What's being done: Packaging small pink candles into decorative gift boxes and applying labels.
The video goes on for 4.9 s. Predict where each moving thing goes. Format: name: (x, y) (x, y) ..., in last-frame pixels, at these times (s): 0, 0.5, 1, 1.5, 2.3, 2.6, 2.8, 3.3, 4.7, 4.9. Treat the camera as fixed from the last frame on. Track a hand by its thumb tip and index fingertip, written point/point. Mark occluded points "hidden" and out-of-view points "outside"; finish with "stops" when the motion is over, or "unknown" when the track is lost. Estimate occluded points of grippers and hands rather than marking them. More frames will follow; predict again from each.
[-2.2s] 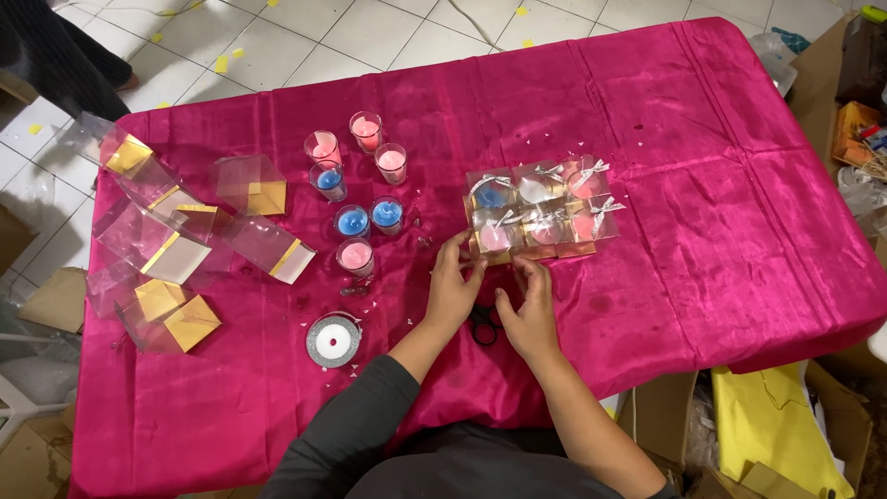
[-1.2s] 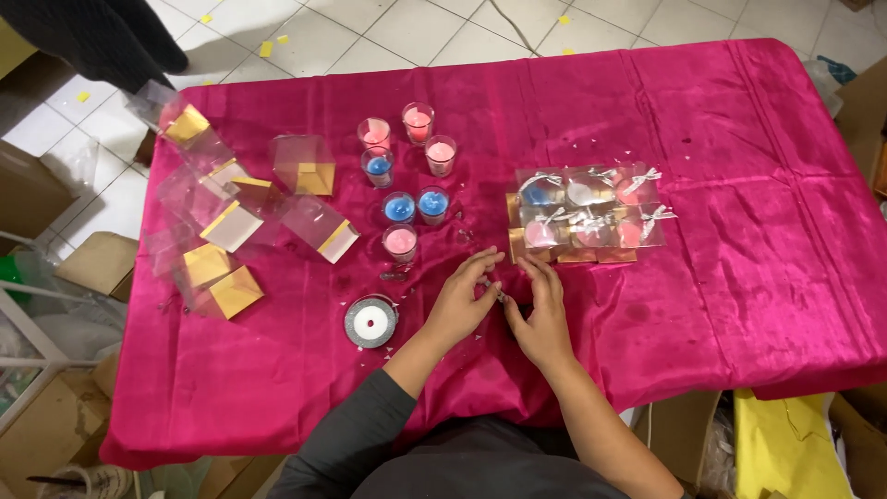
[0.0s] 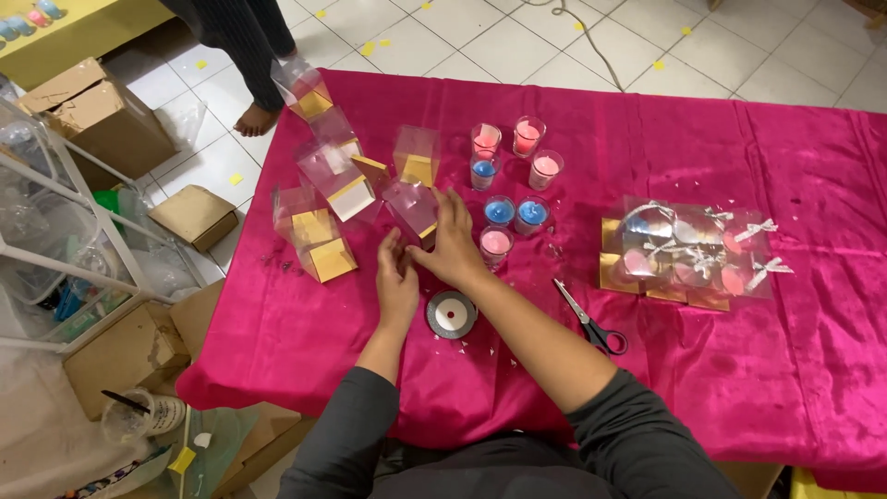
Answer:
clear gift box with gold base: (414, 209) (430, 242) (460, 274) (478, 284) (500, 292) (507, 280) (507, 285) (506, 287) (489, 302) (489, 302)
left hand: (409, 266)/(393, 231) (426, 271)/(374, 226) (475, 311)/(421, 256) (502, 332)/(446, 260) (477, 316)/(481, 263) (489, 314)/(489, 297) (489, 313)/(490, 285) (485, 313)/(501, 287) (481, 314)/(475, 280) (468, 328)/(476, 271)
right hand: (406, 251)/(433, 186) (442, 279)/(475, 223) (481, 315)/(496, 263) (515, 268)/(514, 257) (515, 312)/(523, 263) (508, 312)/(513, 294) (521, 314)/(508, 303) (535, 314)/(499, 302) (544, 281)/(536, 268) (524, 245)/(518, 233)

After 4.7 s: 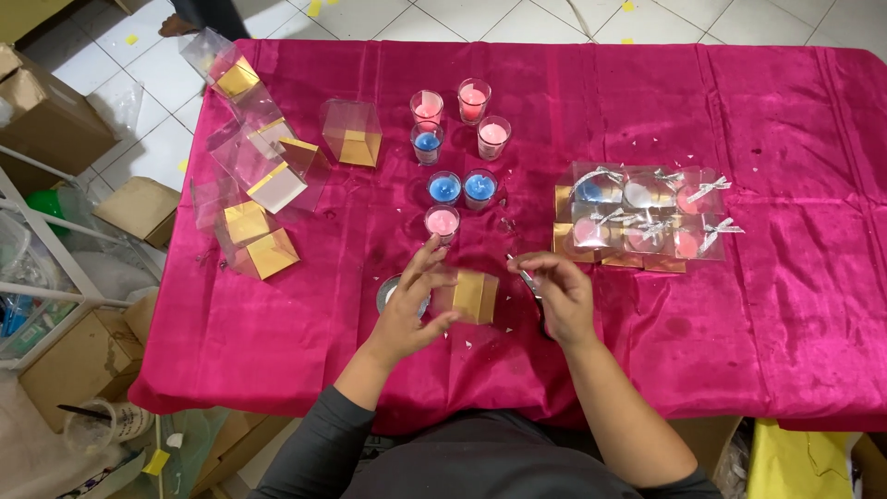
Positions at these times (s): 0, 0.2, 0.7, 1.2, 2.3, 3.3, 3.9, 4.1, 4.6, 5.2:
clear gift box with gold base: (468, 295) (468, 295) (468, 295) (468, 295) (468, 295) (468, 295) (468, 295) (468, 295) (468, 295) (464, 319)
pink candle in labeled glass: (442, 226) (442, 226) (445, 228) (470, 244) (472, 255) (480, 257) (485, 265) (485, 264) (483, 267) (517, 293)
left hand: (464, 317)/(458, 281) (450, 333)/(458, 272) (439, 253)/(427, 219) (466, 262)/(455, 230) (471, 274)/(453, 243) (468, 253)/(464, 238) (478, 266)/(468, 247) (477, 264)/(469, 247) (472, 261)/(469, 247) (454, 323)/(456, 314)
right hand: (531, 279)/(523, 266) (510, 241)/(503, 229) (451, 246)/(455, 215) (475, 257)/(488, 238) (483, 271)/(487, 246) (480, 288)/(496, 252) (489, 266)/(488, 238) (489, 268)/(487, 241) (488, 267)/(477, 234) (539, 279)/(517, 256)

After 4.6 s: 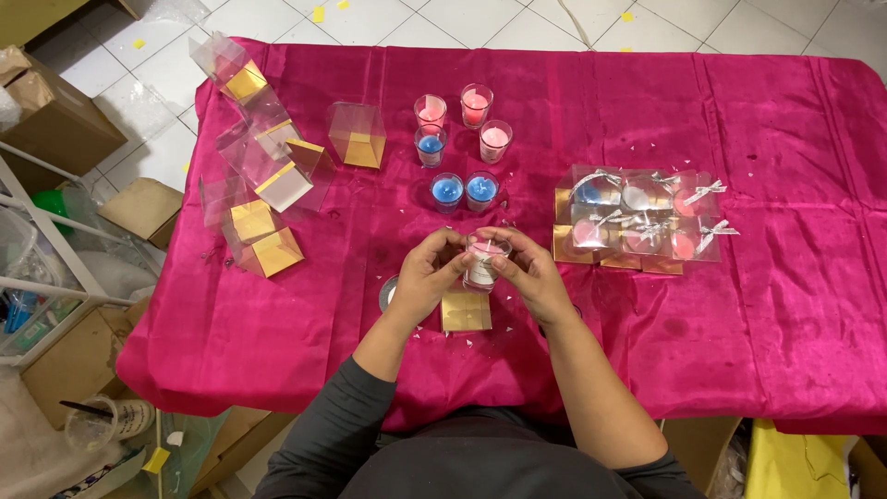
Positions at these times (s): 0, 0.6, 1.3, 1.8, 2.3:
clear gift box with gold base: (466, 312) (467, 309) (474, 285) (474, 287) (479, 280)
pink candle in labeled glass: (484, 261) (517, 287) (515, 274) (509, 294) (517, 288)
left hand: (473, 256)/(470, 242) (455, 317)/(456, 308) (493, 305)/(477, 286) (484, 311)/(481, 281) (479, 311)/(469, 279)
right hand: (489, 261)/(478, 230) (538, 275)/(516, 253) (538, 279)/(532, 248) (524, 283)/(502, 259) (530, 277)/(508, 252)

